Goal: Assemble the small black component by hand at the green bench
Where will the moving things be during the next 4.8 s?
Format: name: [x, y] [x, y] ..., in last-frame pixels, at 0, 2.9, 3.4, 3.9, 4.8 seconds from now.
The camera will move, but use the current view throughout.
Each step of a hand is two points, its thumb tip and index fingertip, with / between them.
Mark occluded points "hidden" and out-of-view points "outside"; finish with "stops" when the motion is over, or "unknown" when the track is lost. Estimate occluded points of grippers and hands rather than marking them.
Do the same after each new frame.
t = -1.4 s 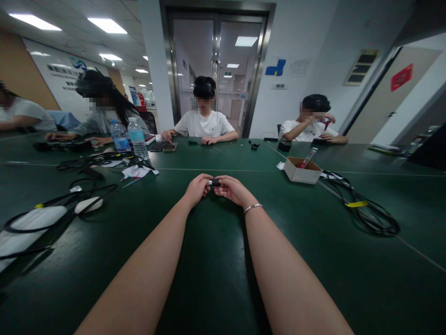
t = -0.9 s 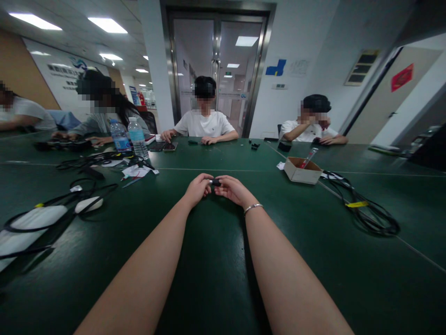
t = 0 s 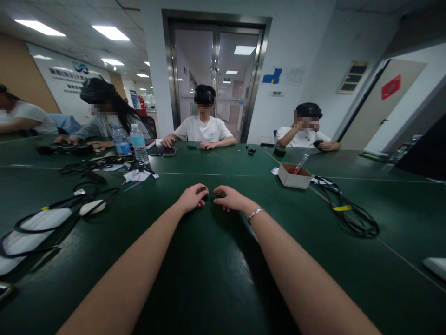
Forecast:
small black component: [219, 193] [211, 189] stops
right hand: [215, 203]/[214, 195] [208, 195]/[209, 191] [207, 195]/[208, 191] [208, 193]/[208, 188] [211, 189]/[211, 185]

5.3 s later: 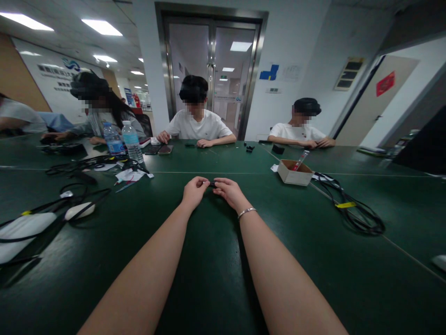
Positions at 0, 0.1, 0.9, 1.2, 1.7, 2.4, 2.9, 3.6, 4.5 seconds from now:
left hand: [209, 182]/[208, 182] [208, 181]/[208, 183] [204, 177]/[202, 181] [202, 177]/[203, 184] [204, 179]/[204, 183] [209, 182]/[209, 191] [206, 179]/[205, 194] [208, 181]/[207, 187] [207, 179]/[205, 190]

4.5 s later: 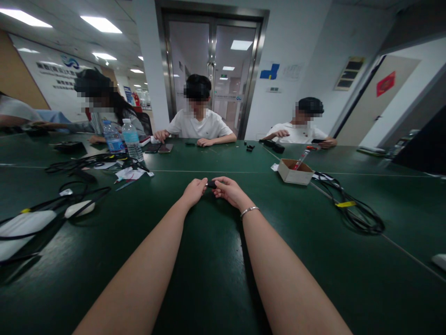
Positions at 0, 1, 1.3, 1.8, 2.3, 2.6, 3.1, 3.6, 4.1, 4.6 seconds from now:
left hand: [207, 178]/[206, 189] [207, 176]/[207, 186] [206, 179]/[207, 180] [206, 178]/[205, 184] [206, 177]/[205, 186] [207, 177]/[205, 186] [209, 183]/[208, 182] stops

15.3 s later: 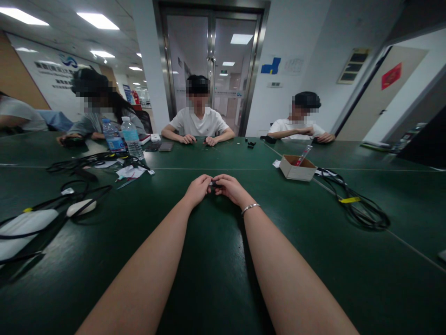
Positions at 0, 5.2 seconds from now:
left hand: [210, 179]/[213, 182] [221, 184]/[222, 185]

